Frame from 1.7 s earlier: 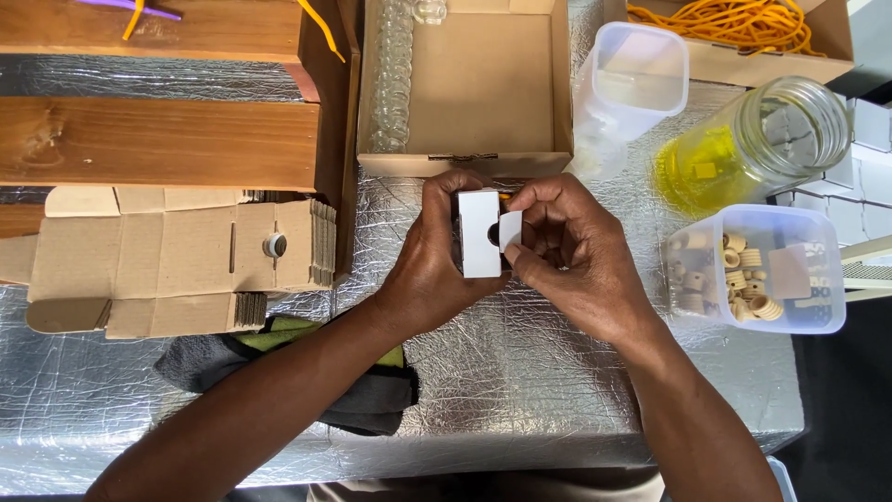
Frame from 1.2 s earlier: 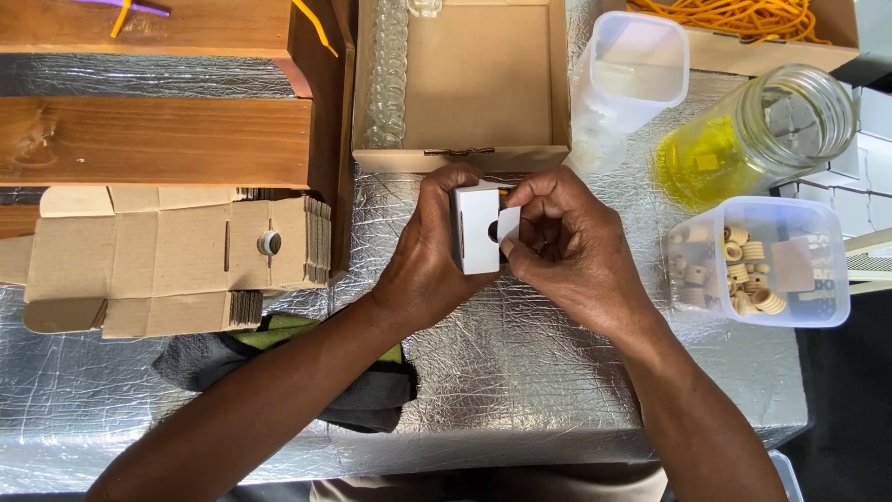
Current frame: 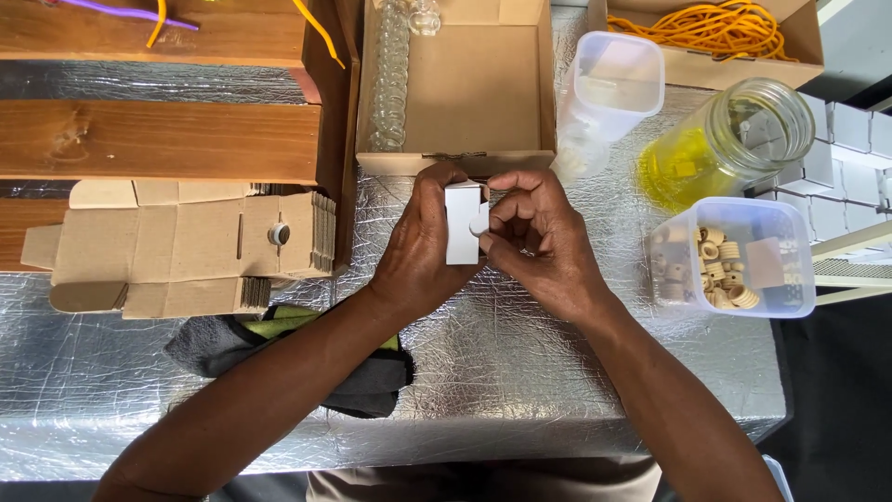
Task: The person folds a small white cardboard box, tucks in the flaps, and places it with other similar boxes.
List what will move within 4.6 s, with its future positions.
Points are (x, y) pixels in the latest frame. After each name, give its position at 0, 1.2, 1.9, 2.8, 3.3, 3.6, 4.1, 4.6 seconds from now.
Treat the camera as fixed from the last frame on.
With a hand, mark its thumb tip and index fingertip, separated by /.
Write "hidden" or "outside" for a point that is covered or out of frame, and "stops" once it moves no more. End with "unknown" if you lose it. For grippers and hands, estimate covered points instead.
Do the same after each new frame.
small white cardboard box: (464, 223) (481, 246) (479, 247) (484, 260) (490, 260) (495, 242) (479, 222) (483, 220)
left hand: (476, 249)/(464, 179) (482, 219)/(460, 213) (469, 218)/(482, 193) (490, 228)/(499, 242) (495, 240)/(499, 248) (476, 214)/(487, 235) (470, 201)/(485, 197) (475, 206)/(458, 222)
right hand: (490, 238)/(494, 184) (511, 200)/(495, 221) (468, 264)/(503, 147) (506, 224)/(472, 201) (514, 208)/(480, 201) (488, 225)/(480, 183) (466, 268)/(483, 177) (440, 260)/(482, 172)

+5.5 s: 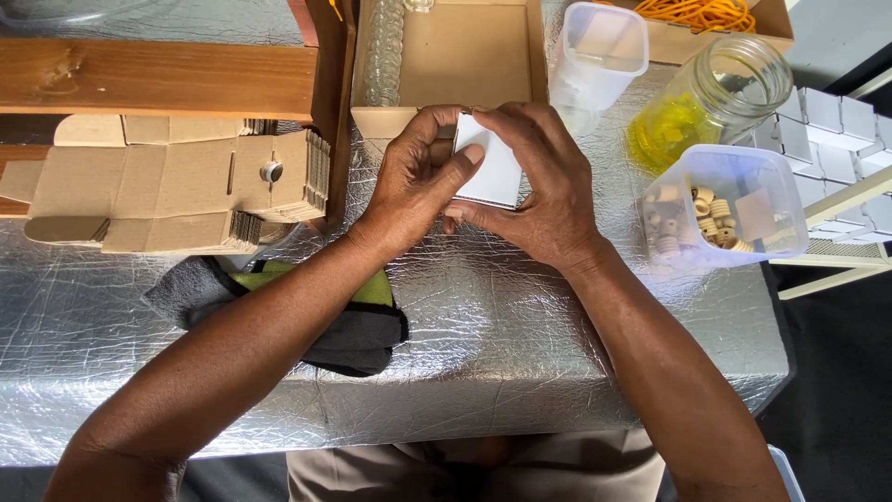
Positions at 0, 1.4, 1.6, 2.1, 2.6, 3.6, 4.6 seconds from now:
right hand: (443, 201)/(476, 113) (443, 206)/(471, 116) (442, 207)/(469, 116) (443, 208)/(470, 117) (442, 206)/(470, 117) (442, 205)/(470, 115) (440, 215)/(489, 89)

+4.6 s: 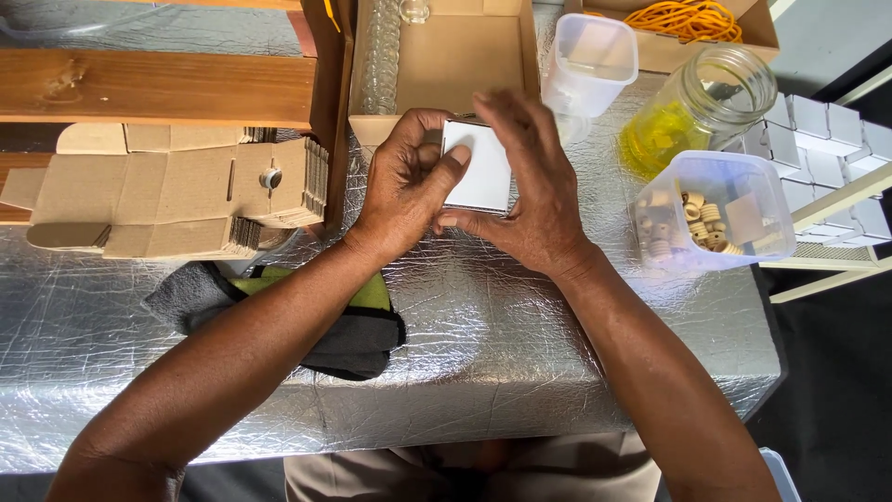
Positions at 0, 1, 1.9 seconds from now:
small white cardboard box: (477, 166) (494, 188) outside
left hand: (465, 147)/(455, 133) (495, 192)/(497, 138) outside/(883, 265)
right hand: (436, 219)/(482, 97) (504, 168)/(524, 97) outside

